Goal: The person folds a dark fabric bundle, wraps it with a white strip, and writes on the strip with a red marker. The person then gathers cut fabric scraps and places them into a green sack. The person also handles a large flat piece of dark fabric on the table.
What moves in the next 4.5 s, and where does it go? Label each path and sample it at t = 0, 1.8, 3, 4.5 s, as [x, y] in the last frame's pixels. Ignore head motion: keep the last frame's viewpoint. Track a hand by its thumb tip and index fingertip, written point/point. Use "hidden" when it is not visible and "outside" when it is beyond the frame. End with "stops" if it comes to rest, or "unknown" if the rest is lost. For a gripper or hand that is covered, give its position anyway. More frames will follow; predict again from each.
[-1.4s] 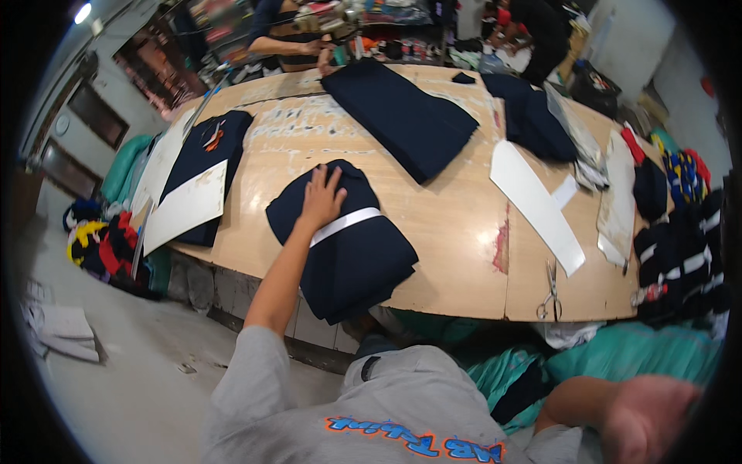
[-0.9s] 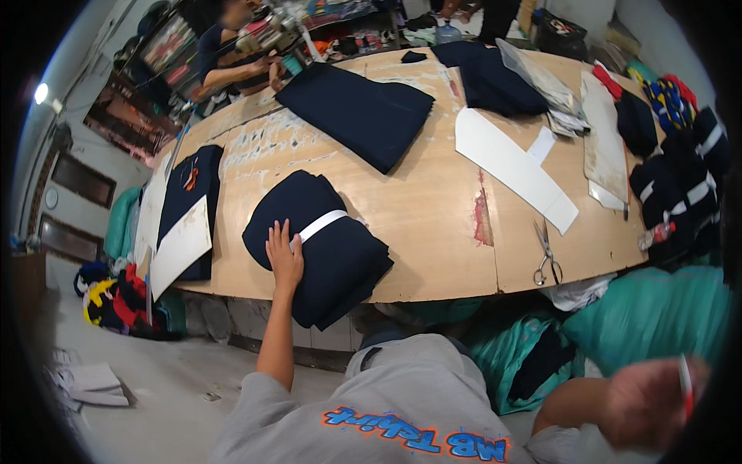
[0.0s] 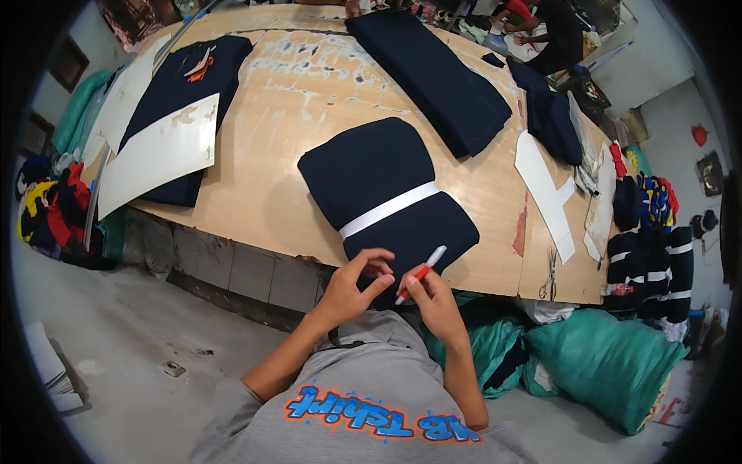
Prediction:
red marker: [421, 275] [394, 241] [395, 243] [413, 230]
small white marker cap: [400, 300] hidden [296, 206] [295, 206]
left hand: [392, 278]/[392, 257] [297, 202]/[293, 200] stops
right hand: [409, 278]/[403, 282] [382, 232]/[383, 232] [382, 232]/[383, 234] [399, 220]/[402, 225]

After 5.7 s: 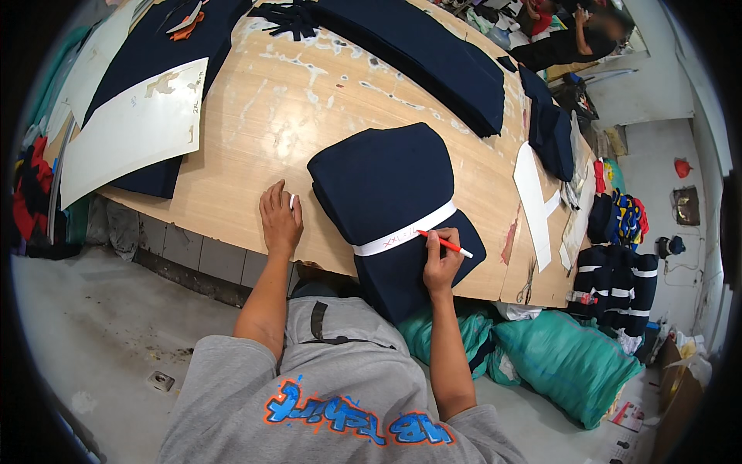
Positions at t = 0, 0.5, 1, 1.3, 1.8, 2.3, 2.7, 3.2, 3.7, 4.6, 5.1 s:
red marker: [445, 244] [475, 225] [463, 224] [463, 221] [465, 222] [464, 220] [467, 221] [467, 222] [473, 223] [474, 239] [430, 271]
small white marker cap: [292, 201] [291, 201] [291, 202] [291, 202] [291, 202] [291, 201] [291, 202] [291, 202] [291, 203] [291, 208] [371, 286]
left hand: [296, 198]/[288, 196] [295, 198]/[288, 197] [295, 199]/[287, 196] [294, 199]/[287, 197] [294, 199]/[287, 196] [294, 199]/[286, 196] [294, 200]/[286, 198] [294, 200]/[287, 198] [294, 200]/[287, 198] [285, 205]/[295, 217] [365, 277]/[356, 298]
right hand: [431, 233]/[431, 239] [463, 213]/[456, 214] [451, 214]/[445, 226] [452, 211]/[446, 223] [455, 212]/[448, 224] [457, 210]/[450, 223] [458, 212]/[451, 221] [461, 210]/[453, 220] [464, 209]/[454, 221] [472, 228]/[454, 230] [421, 267]/[398, 273]

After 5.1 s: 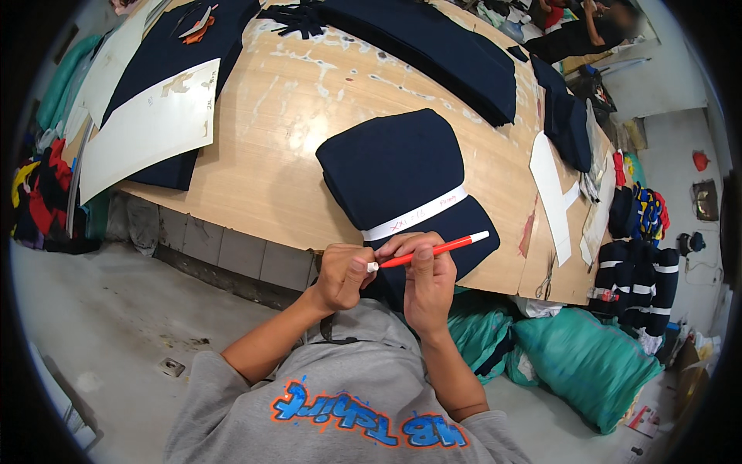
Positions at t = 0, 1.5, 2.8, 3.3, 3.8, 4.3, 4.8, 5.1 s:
navy fabric bundle with white strip: [403, 197] [379, 189] [439, 238] [567, 265] [572, 277] [589, 274] stops
left hand: [364, 256]/[359, 280] [337, 137]/[334, 138] [436, 232]/[413, 216] [604, 226]/[593, 219] [506, 228]/[513, 224] [423, 236]/[401, 219] [446, 111]/[439, 93] [433, 42]/[423, 26]
right hand: [421, 246]/[399, 253] [641, 433]/[660, 420] [507, 234]/[483, 227] [578, 305]/[568, 295] [585, 305]/[590, 304] [582, 252]/[587, 243] [503, 190]/[518, 188] [505, 194]/[520, 190]

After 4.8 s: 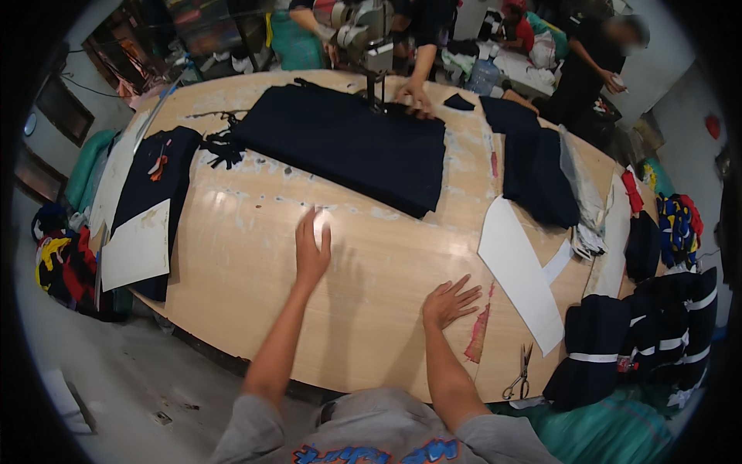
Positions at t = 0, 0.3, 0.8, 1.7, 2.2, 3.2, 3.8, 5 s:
left hand: [326, 227]/[317, 209] [330, 141]/[320, 124] [337, 141]/[326, 126] [336, 141]/[325, 126] unknown
right hand: [450, 284]/[471, 276] [450, 290]/[471, 280] [453, 293]/[473, 283] [452, 294]/[472, 284] [449, 294]/[470, 283] [447, 290]/[470, 282] [447, 284]/[470, 276] [421, 322]/[424, 308]

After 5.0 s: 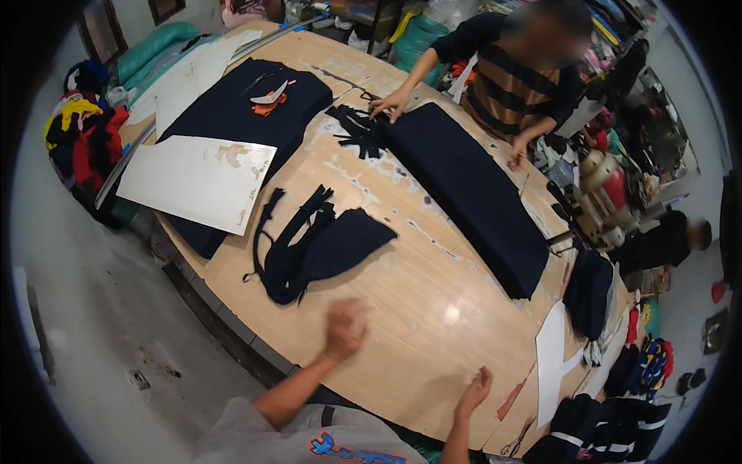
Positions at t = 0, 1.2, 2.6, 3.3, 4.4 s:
bunch of dark fabric scraps: [319, 247] [320, 244] [391, 351] [442, 379] [458, 409]
left hand: [368, 324]/[366, 304] [280, 287]/[270, 269] [291, 271]/[282, 251] [381, 326]/[371, 315] [412, 406]/[438, 380]
right hand: [476, 378]/[483, 367] [358, 105]/[370, 98] [386, 331]/[408, 312] [487, 410]/[502, 404] [450, 419]/[466, 404]

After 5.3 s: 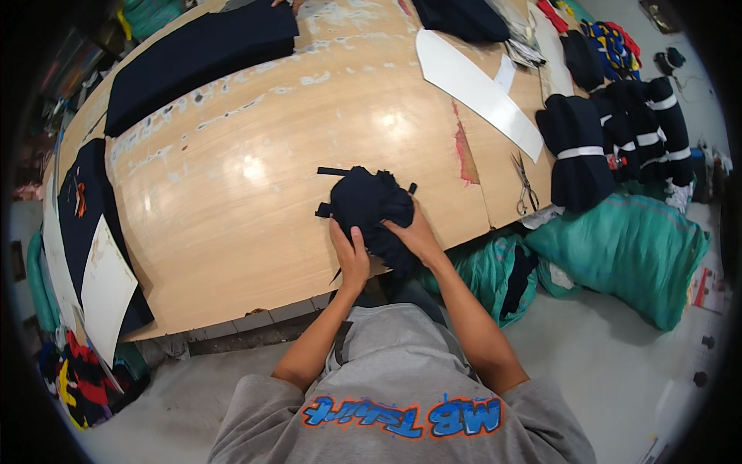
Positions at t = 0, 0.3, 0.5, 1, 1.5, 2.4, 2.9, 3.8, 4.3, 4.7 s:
bunch of dark fabric scraps: [371, 211] [359, 207] [391, 209] [541, 273] [504, 274] [500, 276] stops
open green woven sack: [493, 278] [493, 278] [493, 278] [493, 278] [485, 279] [510, 274] [488, 278] [489, 271] [483, 274] [476, 276]
left hand: [354, 230]/[334, 217] [335, 211]/[330, 201] [364, 208]/[384, 195] [549, 262]/[525, 250] [486, 281]/[477, 256] [529, 300]/[512, 307] [512, 271]/[500, 282] [468, 248]/[456, 246] [486, 261]/[479, 255] [454, 265]/[451, 262]
right hand: [382, 223]/[407, 191] [368, 228]/[393, 192] [400, 231]/[419, 193] [545, 287]/[541, 284] [493, 298]/[507, 287] [482, 274]/[486, 264] [512, 287]/[527, 276] [545, 314]/[545, 312] [508, 272]/[512, 266] [510, 281]/[512, 278]

